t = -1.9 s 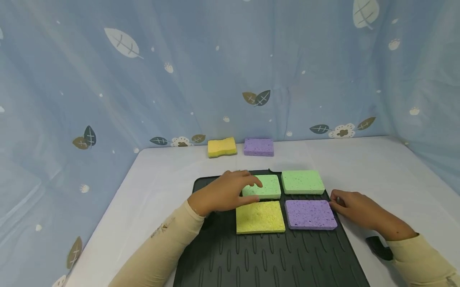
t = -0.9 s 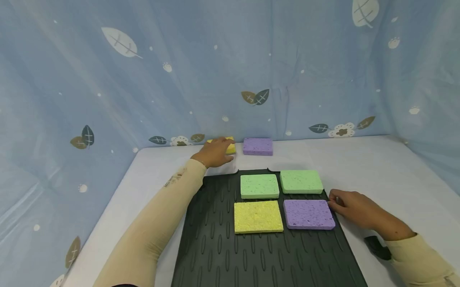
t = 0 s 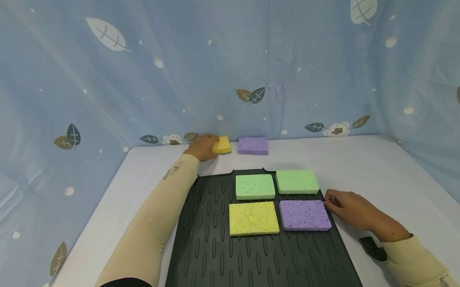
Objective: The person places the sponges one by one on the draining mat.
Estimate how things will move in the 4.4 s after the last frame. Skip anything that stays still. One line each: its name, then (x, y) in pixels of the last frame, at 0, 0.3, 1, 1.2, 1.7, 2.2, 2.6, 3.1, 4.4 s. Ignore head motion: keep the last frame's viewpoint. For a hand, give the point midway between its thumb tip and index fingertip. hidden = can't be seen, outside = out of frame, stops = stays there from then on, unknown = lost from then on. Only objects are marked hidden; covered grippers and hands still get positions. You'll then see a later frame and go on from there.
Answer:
yellow curved sponge: (217, 145) (219, 146) (219, 147) (219, 148) (214, 151) (210, 164) (209, 175) (210, 185) (211, 190)
left hand: (216, 147) (217, 148) (216, 150) (216, 150) (213, 154) (209, 167) (210, 175) (213, 185) (213, 192)

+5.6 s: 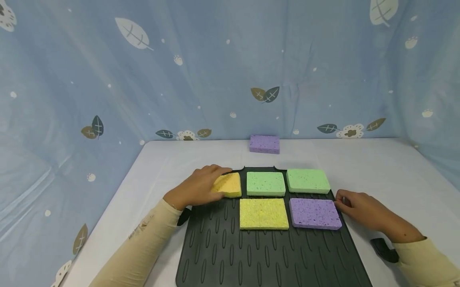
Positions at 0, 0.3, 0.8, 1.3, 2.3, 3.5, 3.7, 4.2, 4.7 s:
left hand: (227, 182) (234, 171) (246, 161) (257, 152) (259, 145) (259, 145) (259, 145) (258, 145) (257, 149)

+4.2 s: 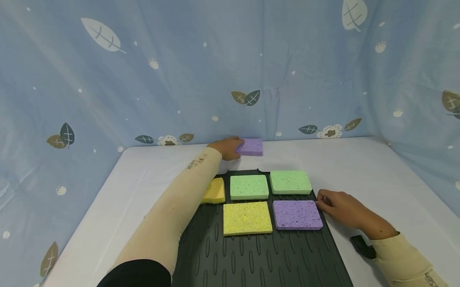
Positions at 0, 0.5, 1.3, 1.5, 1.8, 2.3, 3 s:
purple rectangular sponge: (249, 147) (249, 148) (249, 149) (250, 148) (246, 148) (229, 158) (204, 197)
left hand: (241, 148) (241, 152) (241, 150) (242, 150) (239, 151) (220, 161) (192, 199)

